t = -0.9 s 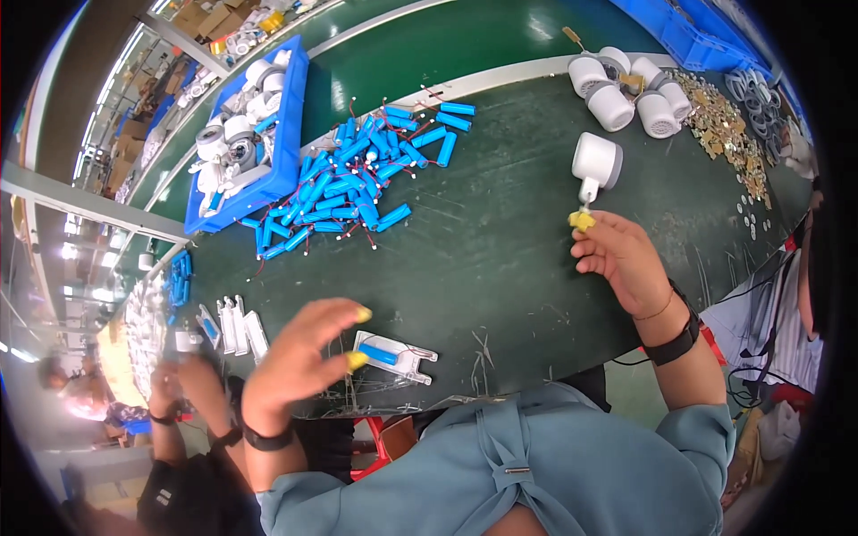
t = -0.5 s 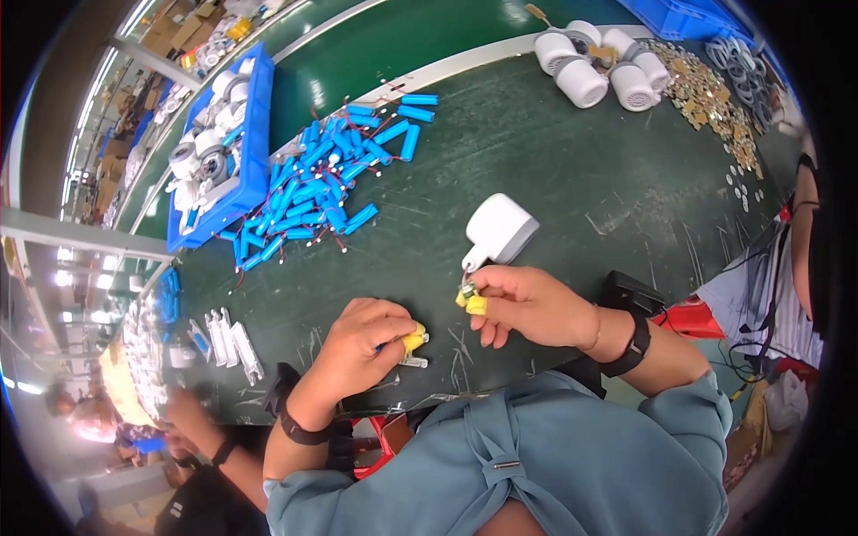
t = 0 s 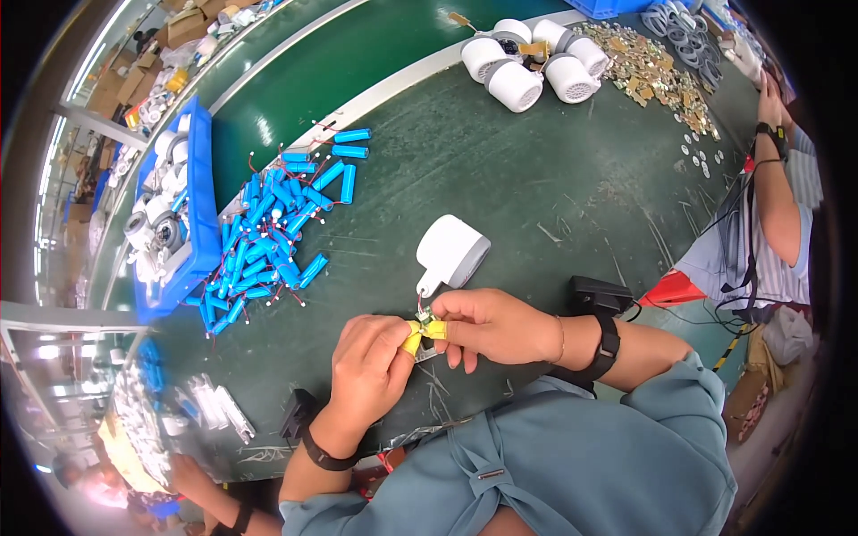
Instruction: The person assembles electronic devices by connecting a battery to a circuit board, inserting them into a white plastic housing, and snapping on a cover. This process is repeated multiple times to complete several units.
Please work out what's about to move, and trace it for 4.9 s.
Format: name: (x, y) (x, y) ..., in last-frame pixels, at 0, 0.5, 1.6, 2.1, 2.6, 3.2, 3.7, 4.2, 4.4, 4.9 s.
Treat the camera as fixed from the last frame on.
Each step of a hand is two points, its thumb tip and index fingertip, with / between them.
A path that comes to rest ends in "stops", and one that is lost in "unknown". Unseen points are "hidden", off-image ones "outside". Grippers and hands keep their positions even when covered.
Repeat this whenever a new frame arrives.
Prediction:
white fan head with wired circuit board: (452, 253) (453, 255) (437, 254) (436, 264) (455, 254) (460, 254) (451, 259) (450, 255) (449, 258) (437, 258)
white housing with blue battery: (413, 348) (416, 356) (384, 344) (390, 358) (414, 356) (408, 351) (403, 360) (394, 357) stops
left hand: (406, 343)/(407, 329) (415, 351)/(413, 343) (387, 342)/(390, 328) (392, 350)/(392, 338) (415, 347)/(415, 328) (410, 344)/(407, 329) (408, 353)/(407, 335) (398, 347)/(402, 331) (404, 342)/(402, 326) (398, 339)/(393, 324)
right hand: (442, 331)/(429, 336) (435, 343)/(434, 341) (423, 335)/(428, 340) (425, 342)/(430, 348) (448, 333)/(442, 342) (445, 336)/(446, 341) (437, 340)/(440, 338) (425, 343)/(437, 334) (418, 347)/(433, 337) (408, 352)/(423, 339)

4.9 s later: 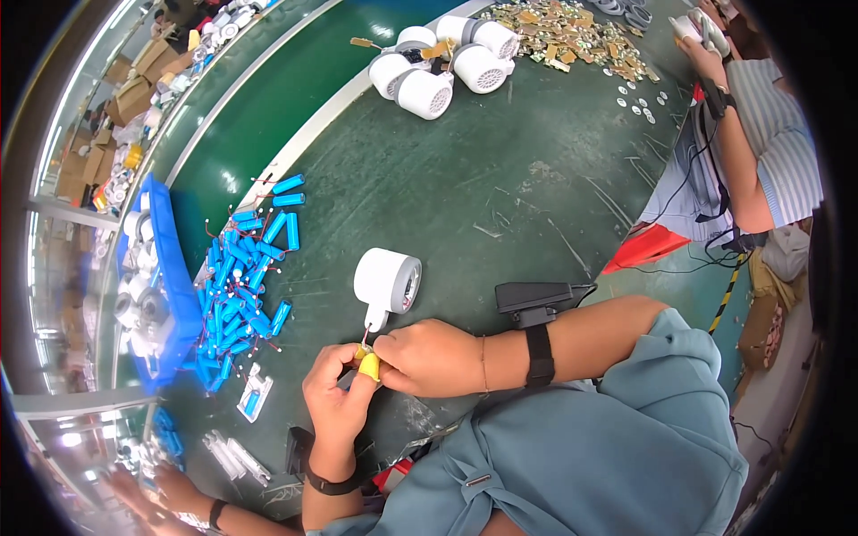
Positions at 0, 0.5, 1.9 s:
white housing with blue battery: (253, 394) (253, 394) (303, 381)
left hand: (370, 365)/(361, 352) (364, 375)/(349, 340) (324, 364)/(322, 351)
right hand: (381, 375)/(393, 360) (393, 409)/(403, 392) (402, 157)/(400, 120)

